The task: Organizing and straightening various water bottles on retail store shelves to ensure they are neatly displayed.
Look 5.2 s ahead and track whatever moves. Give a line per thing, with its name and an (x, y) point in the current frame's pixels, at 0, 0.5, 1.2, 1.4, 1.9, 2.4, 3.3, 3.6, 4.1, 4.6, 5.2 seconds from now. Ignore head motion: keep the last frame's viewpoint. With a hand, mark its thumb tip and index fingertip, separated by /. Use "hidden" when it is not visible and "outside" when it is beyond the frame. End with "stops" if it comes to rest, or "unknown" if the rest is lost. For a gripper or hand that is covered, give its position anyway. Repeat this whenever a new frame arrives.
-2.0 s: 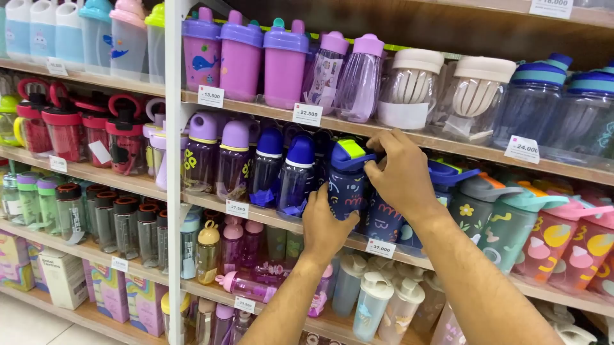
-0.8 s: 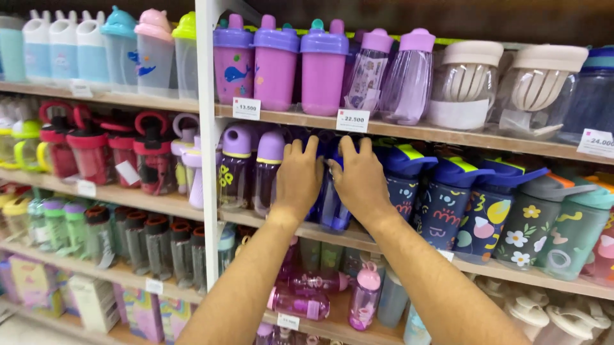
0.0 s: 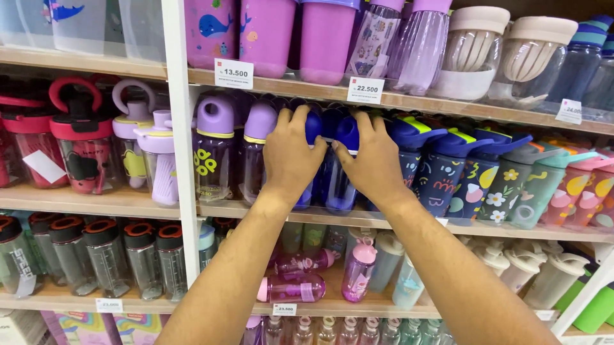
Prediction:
pinkish mouse-print tumbler with cream lid: hidden (480, 279) (480, 279) (485, 274) (481, 276) (489, 275) stops
frosted grey tumbler with cream lid: hidden outside (579, 288) (579, 286) (582, 280) (559, 291) stops
left hand: (315, 141)/(308, 112) (329, 182)/(328, 174) (513, 307)/(512, 289) (521, 294)/(526, 263) (514, 290)/(517, 264) (508, 287)/(511, 261) (505, 284)/(505, 262) (504, 282)/(505, 261) (505, 285)/(505, 263) (507, 288)/(509, 264) (506, 281)/(501, 263)
right hand: (338, 143)/(353, 112) (402, 203)/(402, 195) (596, 275)/(592, 279) (591, 272)/(585, 266) (559, 254)/(552, 255) (512, 244)/(512, 233) (519, 250)/(514, 242) (524, 245)/(517, 238) (528, 250)/(525, 236) (519, 240)/(514, 228) (533, 254)/(559, 274)

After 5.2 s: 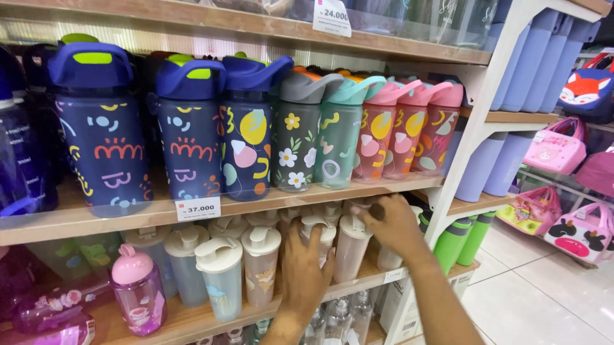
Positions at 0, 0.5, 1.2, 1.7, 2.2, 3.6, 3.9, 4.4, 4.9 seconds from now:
pinkish mouse-print tumbler with cream lid: (319, 244) (340, 244) (355, 241) (351, 250) stops
beige tumbler with cream lid: (351, 247) (371, 241) (377, 244) stops
beige fox-print tumbler with cream lid: (261, 265) (261, 265) (261, 265) (263, 268) (265, 271) hidden (313, 270) stops
blue ice-cream-print tumbler with cream lid: (222, 279) (222, 279) (222, 279) (222, 279) (221, 272) (281, 278) (278, 267) stops
plain light blue tumbler with cream lid: (189, 266) (189, 266) (189, 266) (189, 266) (189, 266) (189, 266) (186, 257) (226, 276) (243, 279)
left hand: (328, 249)/(320, 228) (350, 253)/(343, 232) (357, 258)/(358, 226) (301, 261)/(300, 254) (242, 278)/(217, 250) (268, 268)/(252, 240) (205, 276)/(188, 242) (235, 279)/(219, 252) (185, 287)/(158, 264)
right hand: (350, 210)/(375, 227) (370, 219)/(382, 220) (376, 220)/(387, 220) (316, 236)/(315, 230) (264, 273)/(269, 237) (287, 251)/(288, 241) (229, 275)/(218, 250) (228, 262)/(219, 249) (226, 266)/(233, 243)

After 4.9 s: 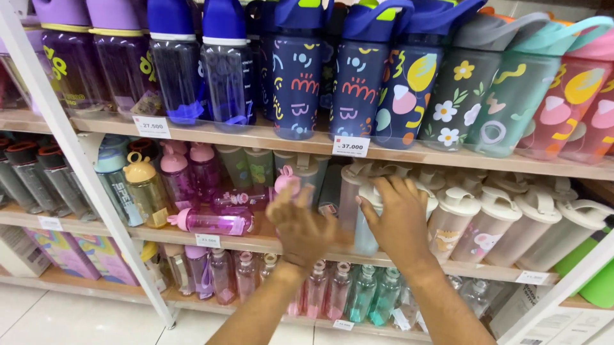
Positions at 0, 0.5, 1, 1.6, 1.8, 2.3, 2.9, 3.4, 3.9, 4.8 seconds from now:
pink bottle with pink eared lid: (287, 192) (289, 199) (370, 218) (399, 226) (406, 229) (406, 233) (412, 229) (390, 228) (365, 227) (362, 230)
blue planet-print tumbler with cream lid: hidden (326, 201) (328, 194) (329, 189) (330, 189) (330, 187) (332, 186) (329, 183) (320, 191) (328, 208)
left hand: (327, 208)/(314, 183) (307, 216)/(280, 183) (318, 220)/(318, 203) (330, 225)/(330, 201) (322, 217)/(331, 199) (327, 215)/(336, 204) (336, 207)/(329, 211) (331, 195)/(322, 206) (324, 210)/(311, 209) (315, 248)/(298, 221)
right hand: (361, 202)/(370, 184) (360, 185)/(369, 184) (359, 208)/(380, 198) (386, 213)/(408, 204) (392, 219)/(419, 192) (395, 222)/(412, 207) (402, 215)/(418, 200) (378, 214)/(394, 199) (353, 217)/(374, 197) (349, 217)/(366, 200)

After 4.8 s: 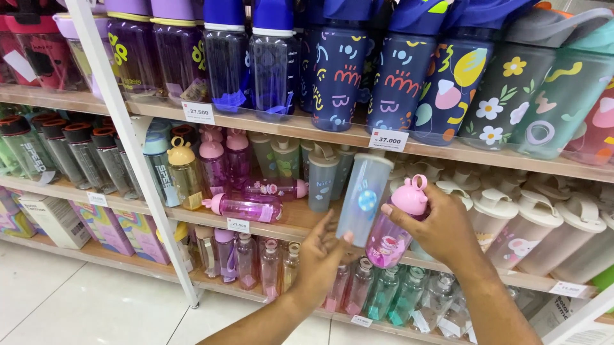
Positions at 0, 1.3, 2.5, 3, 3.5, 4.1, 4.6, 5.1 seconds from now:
pink bottle with pink eared lid: (396, 224) (439, 234) (213, 310) hidden hidden hidden hidden hidden
blue planet-print tumbler with cream lid: (364, 200) (366, 205) (348, 199) stops
blue 'Nice' tumbler with cream lid: (322, 178) (322, 178) (322, 178) (317, 179) (308, 186) (389, 202) (409, 226) (397, 245)
left hand: (349, 239)/(331, 212) (367, 240)/(359, 216) (243, 291)/(236, 264) (220, 339)/(215, 320) (198, 309)/(194, 290) (339, 179)/(321, 168) (350, 178)/(341, 174) (362, 171)/(355, 171)
right hand: (385, 210)/(402, 195) (424, 220)/(442, 208) (284, 238)/(290, 222) (296, 170)/(311, 146) (290, 200)/(290, 171) (373, 211)/(427, 183) (416, 222)/(454, 182) (396, 231)/(428, 196)

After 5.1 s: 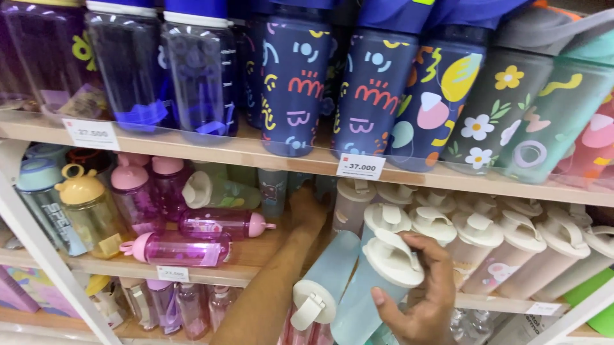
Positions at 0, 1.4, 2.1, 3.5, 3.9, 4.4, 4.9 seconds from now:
plain light blue tumbler with cream lid: (384, 222) (384, 222) (384, 222) (384, 222) (377, 239) (373, 244) (376, 249)
blue planet-print tumbler with cream lid: (326, 278) (224, 315) (305, 273) (314, 203) (314, 203) (314, 203) hidden
blue 'Nice' tumbler with cream lid: (374, 290) outside outside (578, 309) (593, 309) (488, 269) (304, 229)
left hand: (327, 193)/(319, 193) (206, 248)/(235, 250) (293, 311)/(300, 255) (382, 271)/(341, 217) (384, 277)/(359, 219) (377, 285)/(349, 218) (312, 265)/(301, 228)
right hand: (376, 287)/(410, 239) (350, 319)/(306, 274) outside/(300, 294) outside outside (530, 293)/(569, 208) (285, 230)/(310, 190)

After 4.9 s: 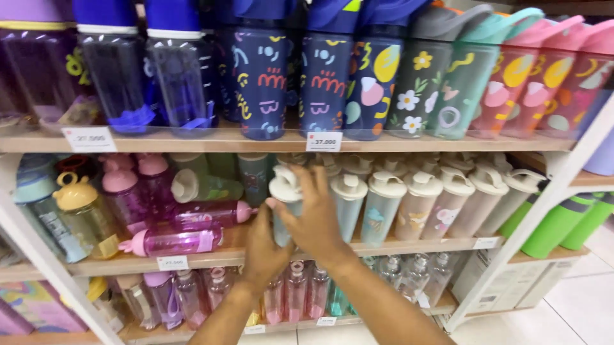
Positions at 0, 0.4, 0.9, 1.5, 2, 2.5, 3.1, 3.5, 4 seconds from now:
blue 'Nice' tumbler with cream lid: (286, 206) (294, 199) (294, 200) (295, 200) (294, 200) (293, 200) (294, 199) (299, 198) (299, 194)
left hand: (297, 230)/(284, 201) (310, 219)/(284, 202) (313, 219)/(290, 204) (312, 220)/(289, 203) (315, 223)/(288, 204) (313, 222)/(289, 206) (312, 220)/(291, 206) (316, 222)/(289, 205) (289, 209)/(277, 204)
right hand: (271, 200)/(287, 165) (390, 200)/(385, 199) (417, 238)/(421, 233) (439, 240)/(447, 230) (497, 237)/(512, 232) (482, 229)/(513, 222) (479, 230)/(511, 217) (517, 238)/(534, 232) (393, 268)/(392, 264)

